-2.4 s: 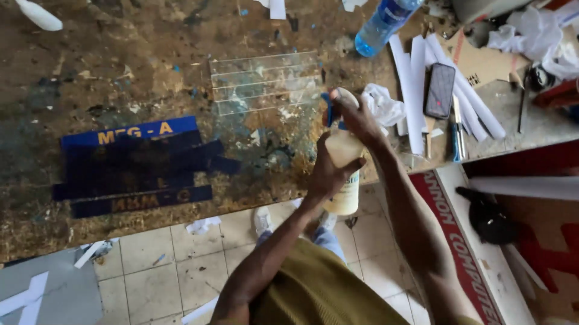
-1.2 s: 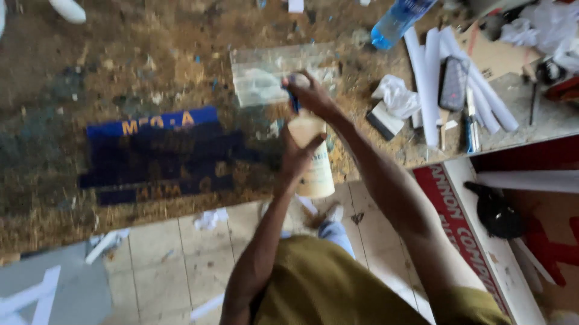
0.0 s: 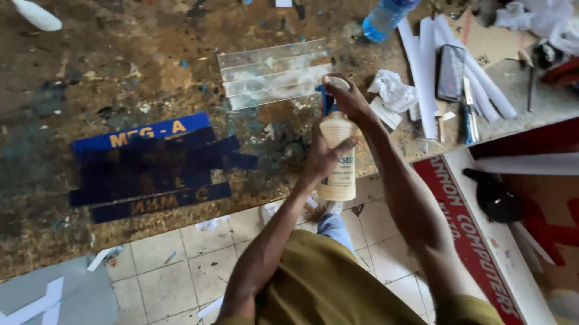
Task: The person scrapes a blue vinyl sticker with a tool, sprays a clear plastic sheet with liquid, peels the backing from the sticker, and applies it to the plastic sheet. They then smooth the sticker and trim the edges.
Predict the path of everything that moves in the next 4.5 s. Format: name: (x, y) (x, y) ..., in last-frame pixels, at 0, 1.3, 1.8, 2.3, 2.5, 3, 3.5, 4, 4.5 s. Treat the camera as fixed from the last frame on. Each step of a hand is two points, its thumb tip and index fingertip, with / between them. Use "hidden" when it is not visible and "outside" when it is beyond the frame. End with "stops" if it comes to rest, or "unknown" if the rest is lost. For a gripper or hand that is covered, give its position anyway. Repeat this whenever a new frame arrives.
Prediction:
white spray bottle with blue trigger: (337, 149) (358, 147) (325, 144) (289, 141) (290, 138) (351, 133) (354, 125) (312, 126) (316, 117)
left hand: (364, 137)/(335, 116) (375, 142)/(354, 115) (342, 134)/(315, 108) (304, 129)/(270, 108) (306, 128)/(277, 107) (380, 117)/(345, 102) (382, 109)/(351, 89) (329, 106)/(287, 94) (335, 105)/(304, 83)
right hand: (317, 80)/(320, 76) (359, 73)/(357, 77) (314, 70)/(314, 72) (259, 76)/(253, 69) (263, 70)/(258, 68) (331, 63)/(336, 66) (347, 49)/(352, 47) (275, 59)/(271, 55) (305, 44)/(303, 50)

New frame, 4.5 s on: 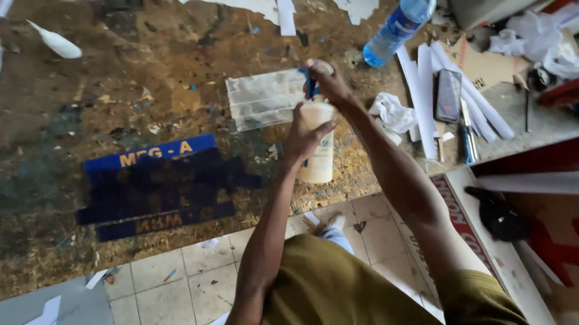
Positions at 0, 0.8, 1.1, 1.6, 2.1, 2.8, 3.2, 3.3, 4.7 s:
white spray bottle with blue trigger: (317, 134) (320, 130) (288, 132) (358, 129) (395, 113) (385, 57) stops
blue vinyl sticker strip lettered MFG - G: (425, 101) (425, 101) (425, 101) (425, 101) (425, 101) (425, 101) (425, 101) (425, 101) (436, 93)
left hand: (335, 122)/(305, 101) (340, 112)/(304, 99) (300, 106)/(266, 96) (377, 114)/(346, 92) (425, 123)/(386, 80) (394, 101)/(366, 64) (388, 169)/(372, 173) (398, 171)/(377, 175) (439, 151)/(441, 135)
right hand: (307, 65)/(305, 70) (294, 68)/(294, 68) (258, 78)/(251, 70) (336, 60)/(340, 67) (404, 67)/(413, 50) (396, 107)/(391, 99) (422, 128)/(398, 130) (427, 128)/(402, 133) (455, 154)/(454, 139)

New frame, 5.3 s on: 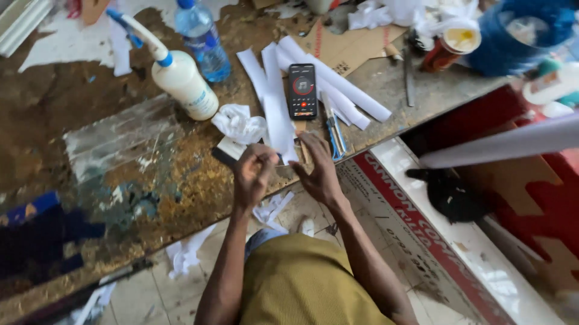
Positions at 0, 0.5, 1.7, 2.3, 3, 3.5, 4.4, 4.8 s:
blue vinyl sticker strip lettered MFG - G: (278, 104) (221, 194) outside outside outside outside outside outside
left hand: (276, 154)/(274, 154) (205, 183)/(214, 179) outside outside outside outside outside outside
right hand: (291, 162)/(297, 135) (218, 206)/(222, 203) outside outside outside outside outside outside

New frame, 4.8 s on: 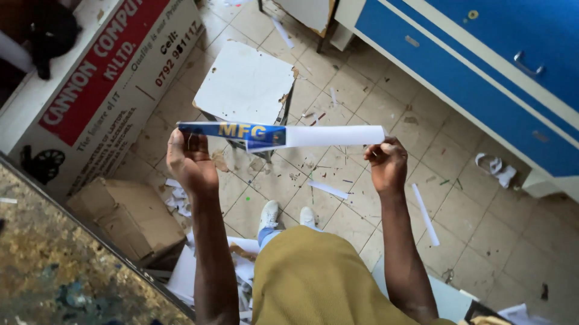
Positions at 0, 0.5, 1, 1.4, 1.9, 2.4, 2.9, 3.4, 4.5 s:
white spray bottle with blue trigger: hidden hidden hidden hidden outside outside outside outside (191, 187)
blue vinyl sticker strip lettered MFG - G: (233, 133) (240, 148) (225, 157) (184, 174) (144, 212) outside outside outside (80, 193)
white backing paper strip: (333, 135) (343, 134) (381, 130) (317, 140) hidden hidden hidden hidden hidden
left hand: (177, 134)/(182, 131) (186, 158)/(190, 156) (169, 173)/(174, 170) (169, 180)/(172, 176) (63, 251)/(72, 241) outside outside outside (0, 151)/(15, 146)
right hand: (383, 146)/(382, 141) (400, 136)/(402, 133) (434, 130)/(430, 131) (322, 149)/(323, 144) (175, 166)/(172, 168) (3, 233)/(14, 251) outside outside (147, 184)/(137, 173)

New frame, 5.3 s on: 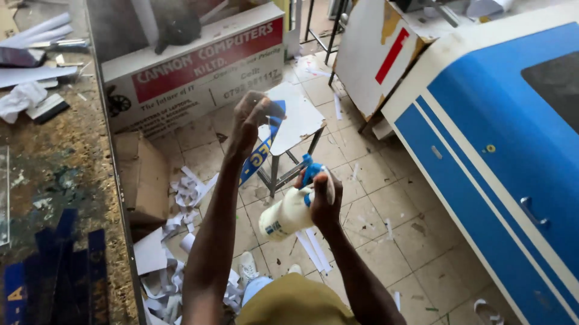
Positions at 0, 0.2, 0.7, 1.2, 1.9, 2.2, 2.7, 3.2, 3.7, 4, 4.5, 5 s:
white spray bottle with blue trigger: (289, 209) (295, 217) (282, 219) (282, 229) (286, 241) (277, 240) (275, 239) (271, 205) (269, 202) (274, 208) (282, 212) (264, 229)
blue vinyl sticker strip lettered MFG - G: (262, 144) (263, 140) (245, 131) (254, 117) (247, 125) (239, 134) (227, 136) (238, 146) (234, 138) (240, 134) (240, 129) (255, 120)
left hand: (268, 98)/(272, 102) (255, 87)/(263, 91) (238, 81)/(245, 79) (245, 69)/(252, 68) (239, 86)/(238, 79) (230, 97)/(229, 89) (213, 104)/(212, 93) (226, 112)/(232, 104) (221, 98)/(227, 100) (239, 99)/(241, 98) (240, 91)/(243, 92) (254, 92)/(257, 93)
right hand: (323, 179)/(297, 182) (308, 183)/(296, 195) (300, 181)/(277, 192) (309, 191)/(288, 202) (292, 191)/(277, 206) (286, 186)/(270, 203) (277, 187)/(264, 203) (286, 168)/(266, 174) (275, 162)/(264, 171) (277, 166)/(268, 176) (272, 184)/(261, 188) (254, 194)/(252, 210)

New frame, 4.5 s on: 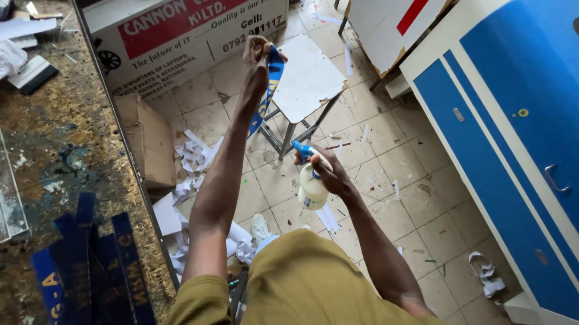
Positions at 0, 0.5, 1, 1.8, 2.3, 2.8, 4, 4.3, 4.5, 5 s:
white spray bottle with blue trigger: (313, 182) (293, 199) (312, 188) (310, 179) (311, 183) (316, 193) (260, 160) (241, 128) (228, 104) (147, 50)
blue vinyl sticker strip lettered MFG - G: (267, 90) (285, 80) (289, 83) (295, 87) (293, 98) (262, 68) (212, 95) (191, 84) (169, 69) (121, 79)
left hand: (266, 44)/(270, 45) (284, 44)/(288, 46) (293, 94)/(304, 87) (287, 79)/(293, 80) (268, 63)/(271, 68) (242, 53)/(249, 54) (190, 68)/(192, 69) (168, 63)/(170, 64) (155, 59)/(158, 62) (100, 75)/(109, 79)
right hand: (315, 158)/(295, 159) (291, 168)/(287, 183) (295, 154)/(289, 166) (333, 145)/(315, 154) (330, 151)/(312, 158) (326, 154)/(311, 159) (266, 131)/(255, 138) (248, 96)/(237, 104) (224, 75)/(219, 85) (136, 18)/(133, 28)

